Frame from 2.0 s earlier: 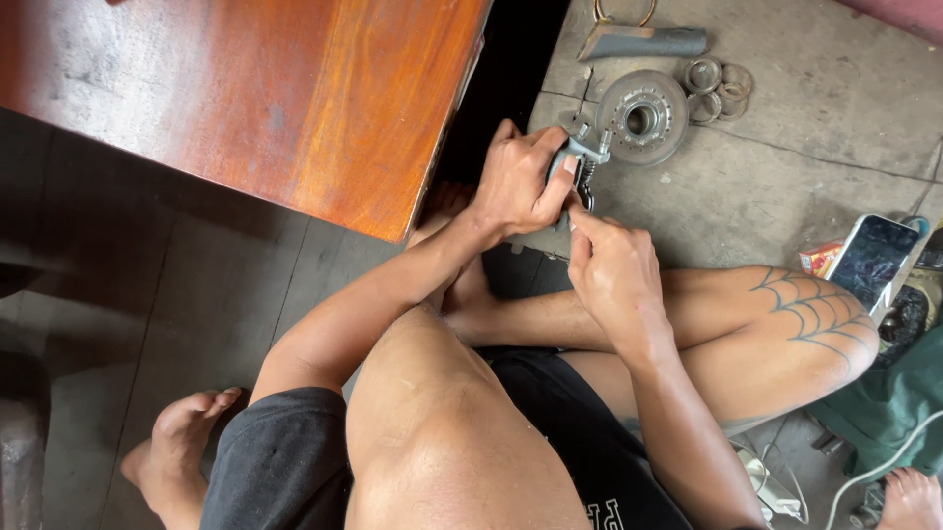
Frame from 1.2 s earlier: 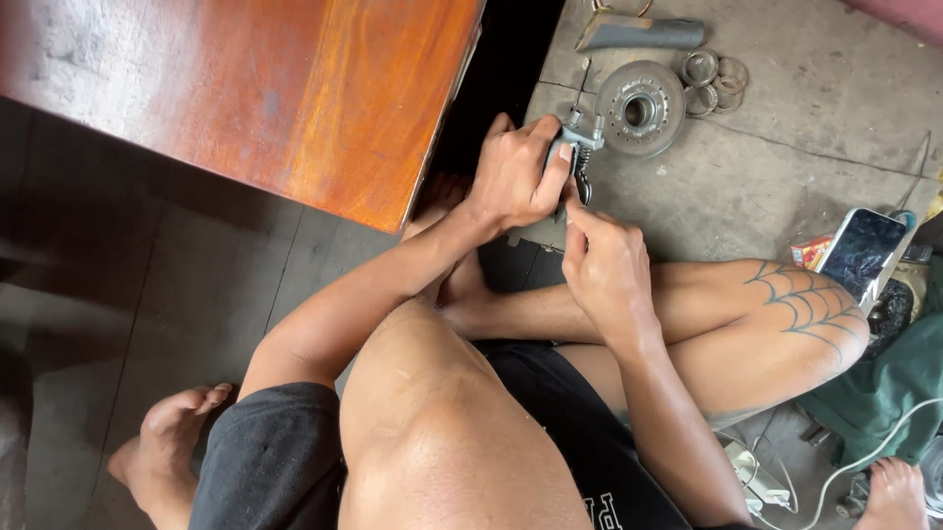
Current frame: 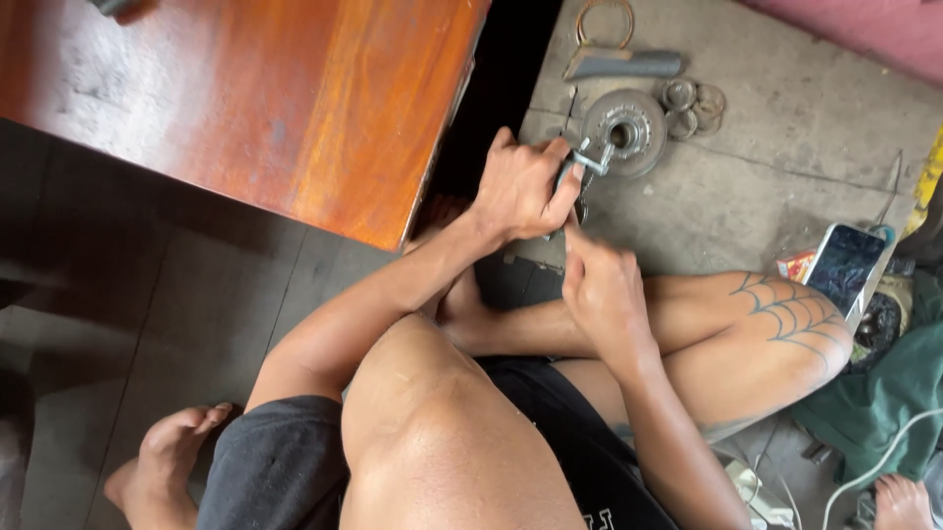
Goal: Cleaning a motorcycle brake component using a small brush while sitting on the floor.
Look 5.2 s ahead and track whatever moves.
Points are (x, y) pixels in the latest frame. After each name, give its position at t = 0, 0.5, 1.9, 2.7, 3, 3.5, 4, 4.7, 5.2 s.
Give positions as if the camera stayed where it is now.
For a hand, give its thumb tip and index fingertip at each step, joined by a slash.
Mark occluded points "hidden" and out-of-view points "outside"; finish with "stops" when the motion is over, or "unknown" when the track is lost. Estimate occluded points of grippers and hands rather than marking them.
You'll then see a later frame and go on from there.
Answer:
silver metal brake component with spring: (581, 172) (581, 172) (547, 180) (545, 210) (547, 222) (540, 228) (543, 229) (561, 228) (563, 233)
small yellow-handled brush: hidden hidden (566, 250) (576, 248) (582, 263) (563, 262) (562, 258) (599, 271) (590, 271)
left hand: (580, 174)/(559, 170) (579, 177)/(559, 169) (537, 187)/(534, 169) (538, 247)/(521, 186) (533, 254)/(540, 198) (522, 258)/(551, 204) (522, 261)/(555, 209) (532, 257)/(562, 200) (526, 241)/(568, 206)
right hand: (575, 255)/(556, 228) (581, 264)/(563, 238) (574, 266)/(575, 245) (576, 269)/(580, 245) (583, 279)/(578, 253) (556, 268)/(548, 246) (561, 267)/(546, 247) (594, 279)/(581, 264) (581, 272)/(567, 255)

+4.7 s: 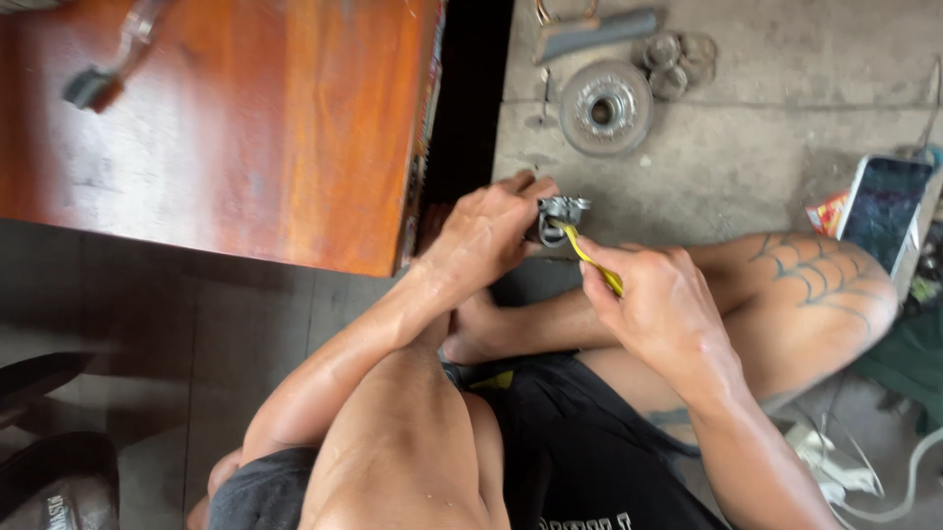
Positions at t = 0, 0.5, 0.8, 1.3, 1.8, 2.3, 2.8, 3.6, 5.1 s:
small yellow-handled brush: (597, 265) (590, 264) (606, 266) (582, 257) (651, 254) (563, 241) (568, 242) (629, 238) (561, 243)
left hand: (535, 254)/(553, 188) (525, 238)/(560, 194) (517, 233)/(562, 190) (527, 241)/(559, 194) (523, 253)/(549, 197) (527, 261)/(550, 201) (527, 257)/(547, 191) (523, 261)/(546, 195) (520, 257)/(549, 207)
right hand: (590, 277)/(578, 259) (578, 268)/(564, 250) (601, 279)/(593, 261) (574, 264)/(565, 246) (653, 276)/(656, 243) (570, 257)/(566, 241) (566, 261)/(565, 238) (629, 259)/(629, 243) (570, 257)/(568, 284)

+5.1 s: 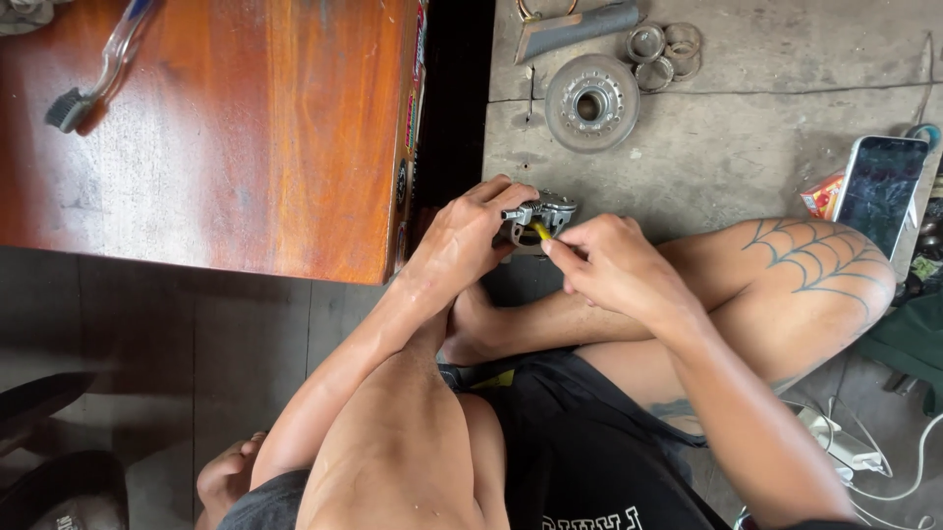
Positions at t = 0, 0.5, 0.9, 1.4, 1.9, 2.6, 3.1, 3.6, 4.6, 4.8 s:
silver metal brake component with spring: (538, 219) (542, 225) (549, 228) (537, 229) (516, 215) (520, 214) (512, 214) (520, 215) stops
small yellow-handled brush: (547, 237) (581, 258) (577, 276) (600, 280) (596, 287) (516, 229) (546, 226) (529, 276) (580, 278) (535, 261)
left hand: (508, 254)/(533, 202) (509, 233)/(529, 211) (509, 219)/(537, 216) (500, 258)/(530, 208) (512, 246)/(512, 187) (510, 249)/(512, 205) (508, 248)/(513, 191) (509, 247)/(516, 188) (500, 233)/(522, 191) (502, 236)/(527, 194)
right hand: (557, 251)/(557, 279) (578, 258)/(584, 293) (557, 253)/(559, 283) (609, 284)/(602, 316) (601, 297)/(596, 312) (499, 264)/(507, 244) (518, 256)/(522, 228) (528, 289)/(542, 278) (597, 306)/(575, 265) (561, 287)/(540, 264)

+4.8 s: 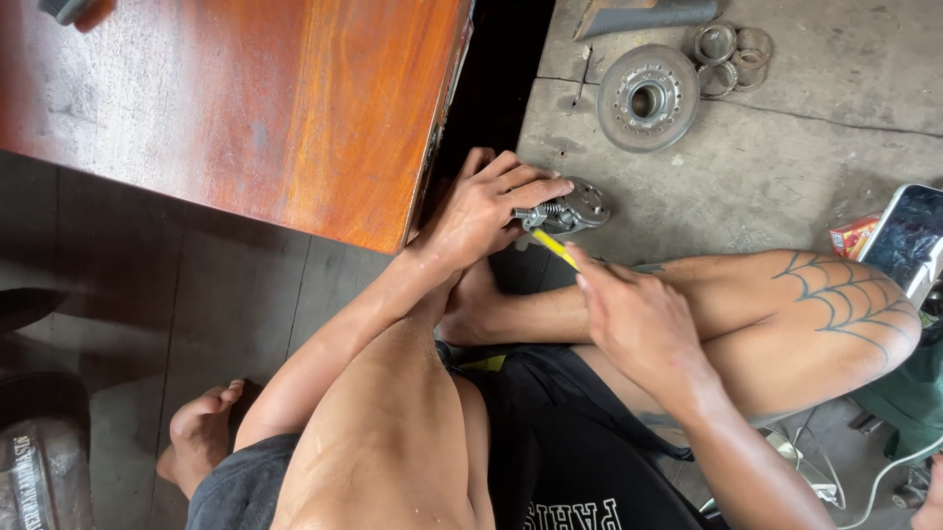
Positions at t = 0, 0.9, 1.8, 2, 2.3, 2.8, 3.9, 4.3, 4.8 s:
silver metal brake component with spring: (564, 208) (561, 197) (559, 197) (560, 204) (548, 201) (551, 194) (558, 197) (553, 196) (558, 188)
small yellow-handled brush: (564, 253) (610, 229) (619, 223) (630, 225) (623, 207) (654, 189) (655, 199) (637, 204) (640, 193)
left hand: (532, 221)/(572, 183) (556, 227)/(549, 176) (550, 233)/(553, 168) (547, 242)/(555, 174) (542, 239)/(544, 179) (542, 228)/(544, 169) (553, 239)/(543, 181) (562, 241)/(551, 178) (558, 231)/(548, 171)
right hand: (588, 286)/(568, 257) (627, 263)/(612, 230) (630, 238)/(613, 212) (628, 233)/(608, 205) (600, 204)/(604, 208) (618, 178)/(627, 191) (617, 181)/(631, 193) (602, 189)/(615, 199) (596, 178)/(605, 176)

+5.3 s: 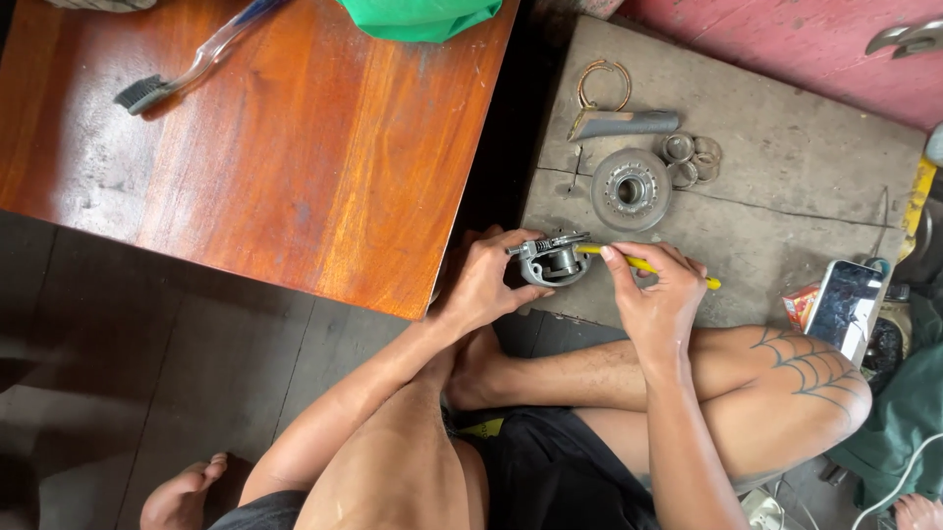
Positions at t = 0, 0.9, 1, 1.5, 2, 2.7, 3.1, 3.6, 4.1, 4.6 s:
silver metal brake component with spring: (553, 259) (563, 275) (563, 275) (566, 274) (565, 282) (564, 286) (562, 294) (556, 295) (559, 281) (551, 286)
small yellow-handled brush: (634, 262) (620, 269) (621, 269) (626, 270) (613, 274) (607, 276) (608, 282) (613, 287) (634, 286) (653, 303)
left hand: (547, 295)/(544, 241) (537, 288)/(569, 254) (538, 289)/(566, 253) (528, 293)/(560, 258) (537, 311)/(566, 261) (548, 320)/(563, 266) (548, 329)/(563, 268) (560, 308)/(563, 274) (553, 289)/(553, 259) (542, 300)/(536, 269)
right hand: (600, 250)/(610, 247) (572, 274)/(595, 269) (573, 274)/(594, 269) (588, 291)/(600, 257) (575, 300)/(588, 270) (556, 293)/(591, 262) (562, 293)/(591, 270) (566, 298)/(585, 273) (601, 293)/(621, 266) (644, 296)/(636, 282)

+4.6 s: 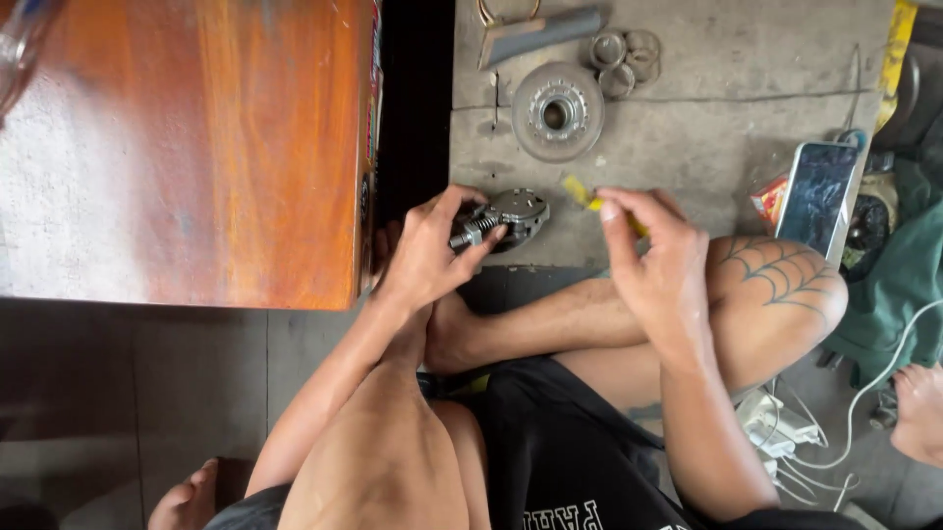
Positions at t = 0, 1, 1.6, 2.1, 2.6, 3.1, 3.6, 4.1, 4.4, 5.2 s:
small yellow-handled brush: (616, 213) (604, 192) (596, 195) (596, 178) (589, 178) (565, 177) (573, 190) (594, 205) (597, 195) (597, 206)
left hand: (498, 237)/(485, 204) (496, 212)/(481, 208) (493, 216)/(482, 211) (489, 217)/(478, 213) (484, 216)/(473, 220) (480, 214)/(473, 212) (508, 227)/(485, 218) (520, 239)/(479, 207) (528, 274)/(486, 202) (532, 258)/(510, 201)
right hand: (604, 208)/(593, 194) (572, 189)/(573, 187) (563, 195)/(564, 194) (562, 177)/(551, 176) (553, 185)/(547, 182) (517, 196)/(529, 182) (517, 205)/(530, 197) (550, 213)/(561, 206) (560, 203)/(569, 196) (555, 209)/(562, 210)

